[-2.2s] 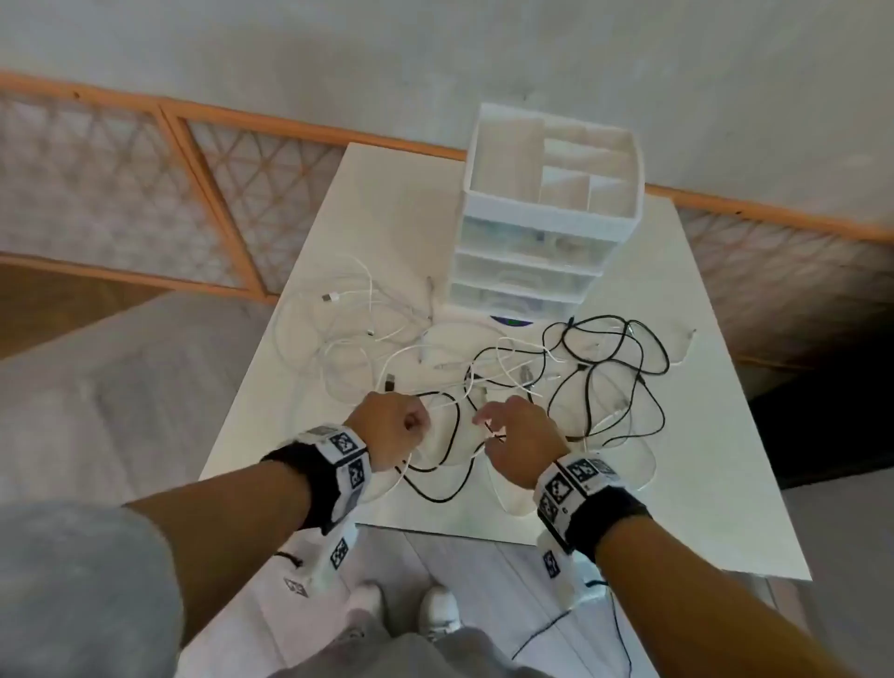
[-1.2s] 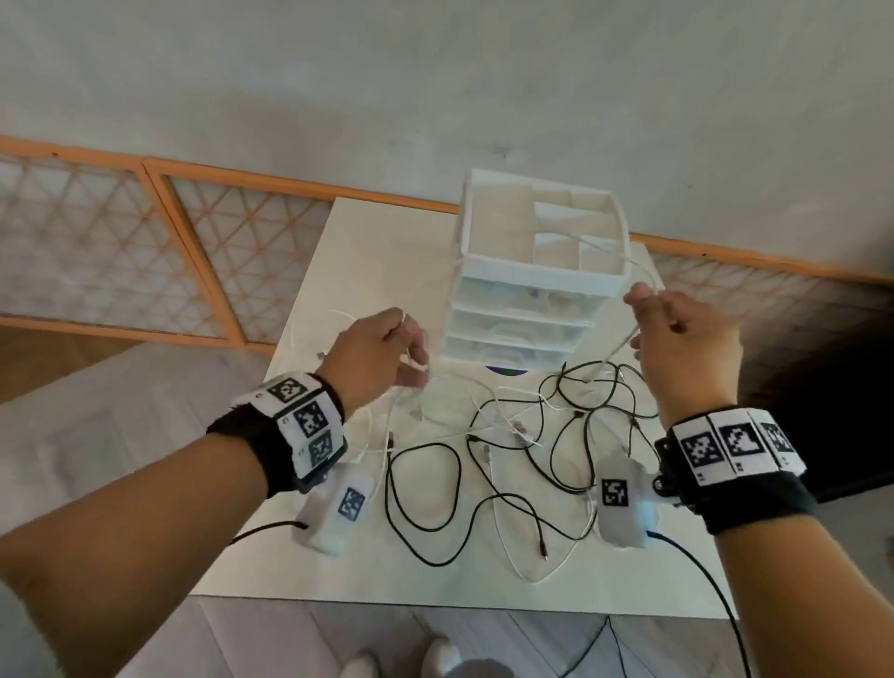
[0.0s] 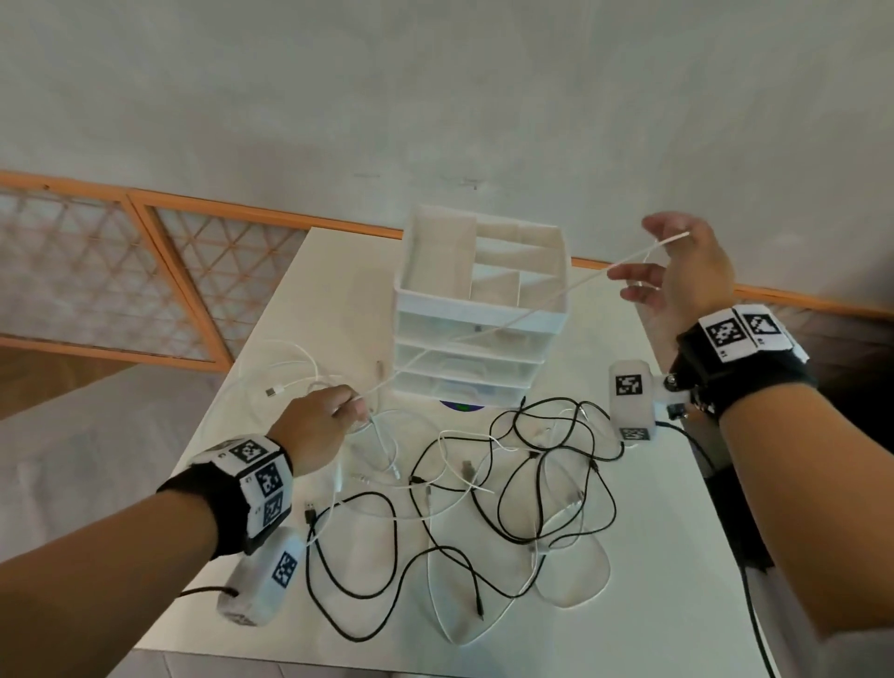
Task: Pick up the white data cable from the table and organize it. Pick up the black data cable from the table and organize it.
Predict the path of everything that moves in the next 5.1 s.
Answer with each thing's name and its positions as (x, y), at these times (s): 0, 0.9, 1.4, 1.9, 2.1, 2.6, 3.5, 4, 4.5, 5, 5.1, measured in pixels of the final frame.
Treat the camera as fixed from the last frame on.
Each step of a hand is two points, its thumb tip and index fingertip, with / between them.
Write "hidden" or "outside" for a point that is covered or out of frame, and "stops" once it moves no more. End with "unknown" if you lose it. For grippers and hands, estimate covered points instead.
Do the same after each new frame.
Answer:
bunch of white and black data cables: (510, 323) (454, 375) (391, 411) (389, 384) (394, 377) (434, 398) (467, 382) (507, 383) (510, 396) (440, 425) (433, 440)
left hand: (358, 397)/(367, 421) (344, 396)/(359, 419) (357, 406)/(370, 428) (330, 419)/(331, 458) (341, 414)/(357, 436) (413, 367)/(437, 387) (421, 334)/(432, 378) (452, 355)/(453, 392) (472, 319)/(476, 359) (357, 443)/(357, 463) (338, 446)/(344, 462)
right hand: (669, 246)/(653, 224) (561, 324)/(559, 318) (396, 448)/(394, 431) (412, 569)/(438, 579) (432, 576)/(439, 575) (448, 385)/(437, 390) (633, 203)/(594, 235) (677, 237)/(649, 284) (548, 345)/(553, 277) (577, 342)/(585, 310) (543, 402)/(561, 346)

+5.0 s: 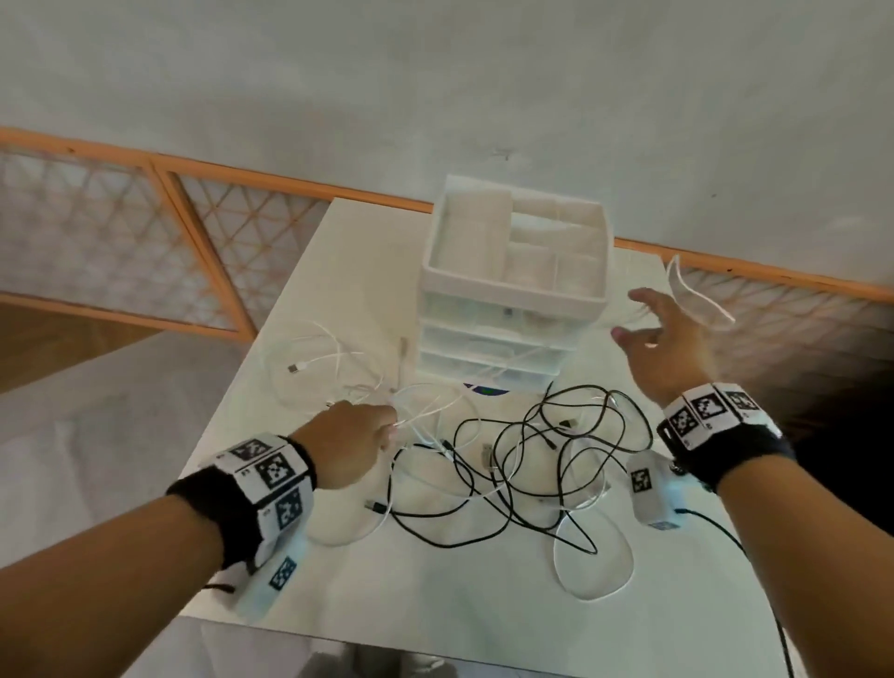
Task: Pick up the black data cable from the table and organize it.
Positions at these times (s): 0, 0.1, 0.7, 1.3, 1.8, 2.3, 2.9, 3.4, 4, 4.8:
bunch of white and black data cables: (468, 412) (459, 427) (449, 418) (462, 346) (504, 343) (536, 295) (514, 368) (491, 387) (479, 380) (496, 341)
left hand: (382, 427)/(382, 448) (361, 428)/(368, 446) (407, 370)/(408, 394) (406, 324)/(418, 347) (420, 377)/(422, 408) (435, 350)/(396, 388) (487, 369)/(409, 380) (399, 432)/(394, 448) (407, 377)/(409, 406) (398, 244)/(396, 298)
right hand: (618, 330)/(629, 296) (576, 392)/(598, 334) (484, 380)/(478, 360) (516, 306)/(507, 315) (616, 254)/(621, 321) (715, 195)/(698, 199) (537, 385)/(554, 400) (567, 422)/(589, 375) (551, 366)/(543, 375) (578, 418)/(590, 445)

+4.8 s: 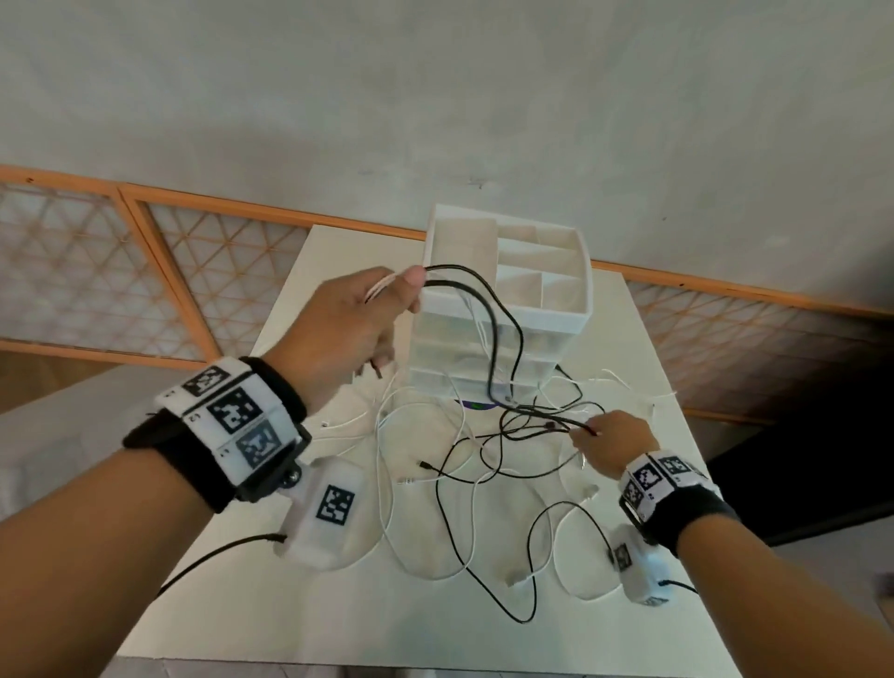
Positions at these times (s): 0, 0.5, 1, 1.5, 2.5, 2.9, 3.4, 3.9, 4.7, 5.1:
bunch of white and black data cables: (496, 356) (506, 372) (496, 383) (530, 381) (494, 410) (501, 408) (451, 381) (463, 364) (512, 387) (552, 362)
left hand: (416, 271)/(414, 320) (411, 333)/(406, 365) (465, 338)/(470, 367) (431, 425)/(401, 449) (413, 437)/(435, 456) (436, 409)/(428, 434) (394, 377)/(405, 393) (423, 356)/(426, 386) (452, 346)/(449, 374) (500, 295)/(513, 340)
right hand: (569, 424)/(581, 449) (644, 260)/(649, 262) (550, 370)/(564, 308) (647, 336)/(644, 322) (545, 429)/(546, 399) (504, 499)/(507, 498) (481, 369)/(471, 368) (517, 295)/(515, 294) (689, 238)/(682, 266) (570, 393)/(567, 331)

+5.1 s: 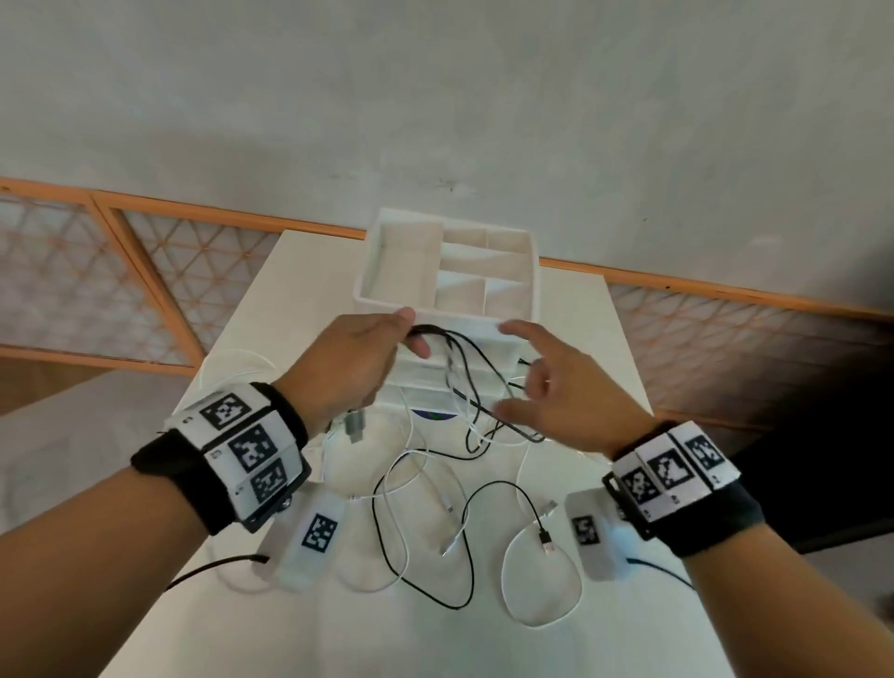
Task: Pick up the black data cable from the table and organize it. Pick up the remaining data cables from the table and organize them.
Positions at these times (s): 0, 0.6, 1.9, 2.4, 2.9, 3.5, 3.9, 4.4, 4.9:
bunch of white and black data cables: (468, 375) (467, 397) (455, 421) (446, 411) (414, 383) (411, 413) (419, 418) (418, 420) (459, 421)
left hand: (410, 304)/(427, 351) (347, 427)/(336, 457) (385, 435)/(370, 457) (381, 411)/(385, 433) (404, 381)/(402, 410) (345, 361)/(331, 394) (341, 367)/(333, 396) (350, 353)/(371, 387) (396, 426)/(402, 454)
right hand: (497, 407)/(498, 340) (578, 348)/(591, 354) (500, 572)/(522, 571) (527, 441)/(507, 441) (430, 391)/(411, 368) (598, 311)/(594, 318) (585, 364)/(577, 375) (558, 380)/(565, 325) (520, 403)/(516, 387)

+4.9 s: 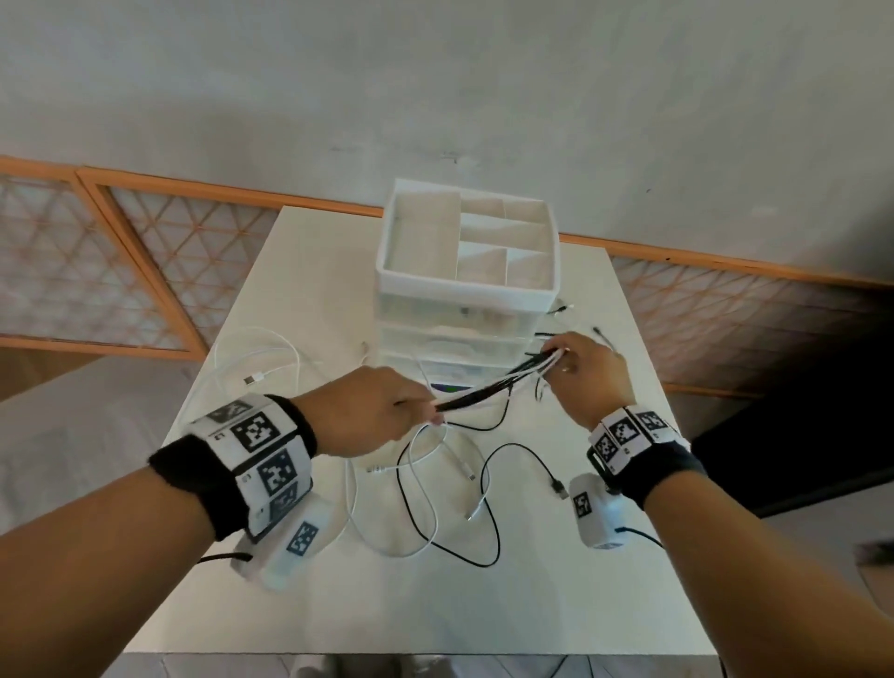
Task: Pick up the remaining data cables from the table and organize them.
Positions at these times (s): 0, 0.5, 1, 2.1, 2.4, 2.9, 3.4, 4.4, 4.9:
bunch of white and black data cables: (489, 389) (483, 395) (464, 380) (465, 348) (460, 341) (442, 380) (441, 360) (429, 383) (456, 382)
left hand: (434, 394)/(439, 421) (400, 401)/(414, 421) (394, 383)/(388, 395) (420, 333)/(420, 355) (404, 307)/(390, 337) (377, 330)/(351, 356) (408, 312)/(419, 354) (393, 379)/(385, 406) (381, 360)/(378, 381)
right hand: (544, 371)/(539, 355) (488, 537)/(504, 518) (536, 331)/(529, 334) (502, 231)/(502, 237) (538, 311)/(540, 310) (647, 239)/(634, 243) (440, 379)/(440, 330) (440, 443)/(417, 436) (578, 299)/(583, 264)

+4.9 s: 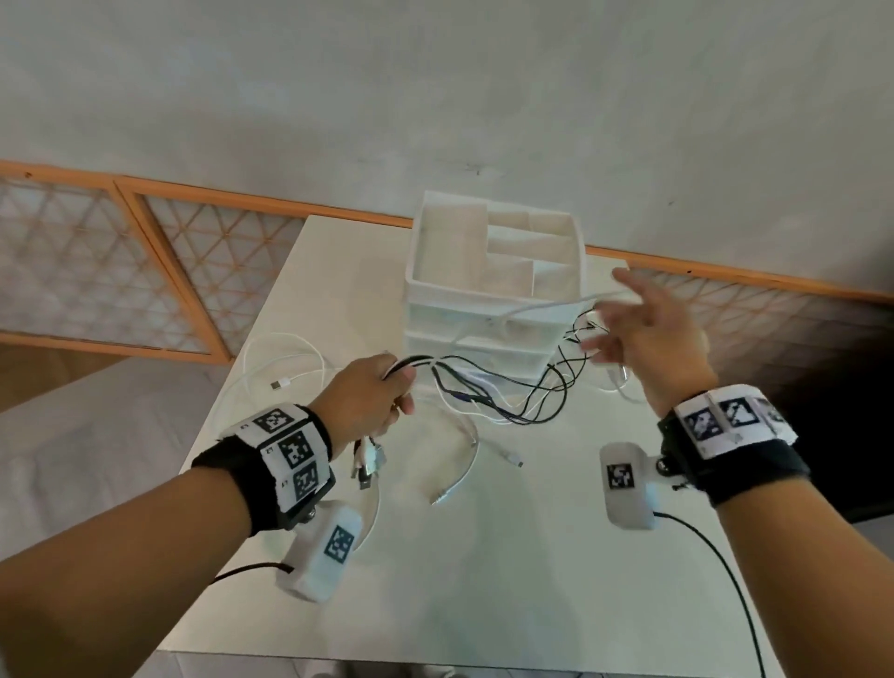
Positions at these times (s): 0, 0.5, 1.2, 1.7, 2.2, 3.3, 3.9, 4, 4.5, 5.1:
bunch of white and black data cables: (482, 394) (489, 394) (498, 385) (479, 380) (469, 406) (471, 425) (467, 412) (469, 404) (462, 377) (469, 372)
left hand: (409, 370)/(406, 391) (419, 365)/(416, 392) (422, 357)/(422, 384) (452, 370)/(452, 399) (426, 394)/(418, 439) (389, 452)/(404, 442) (384, 411)/(388, 424) (394, 400)/(397, 412) (448, 386)/(443, 406) (400, 316)/(373, 357)
right hand: (605, 314)/(610, 280) (627, 243)/(621, 258) (656, 236)/(675, 219) (489, 406)/(481, 365) (509, 409)/(509, 411) (462, 511)/(446, 483) (611, 292)/(599, 281) (533, 359)/(510, 355) (425, 443)/(457, 422) (566, 303)/(575, 318)

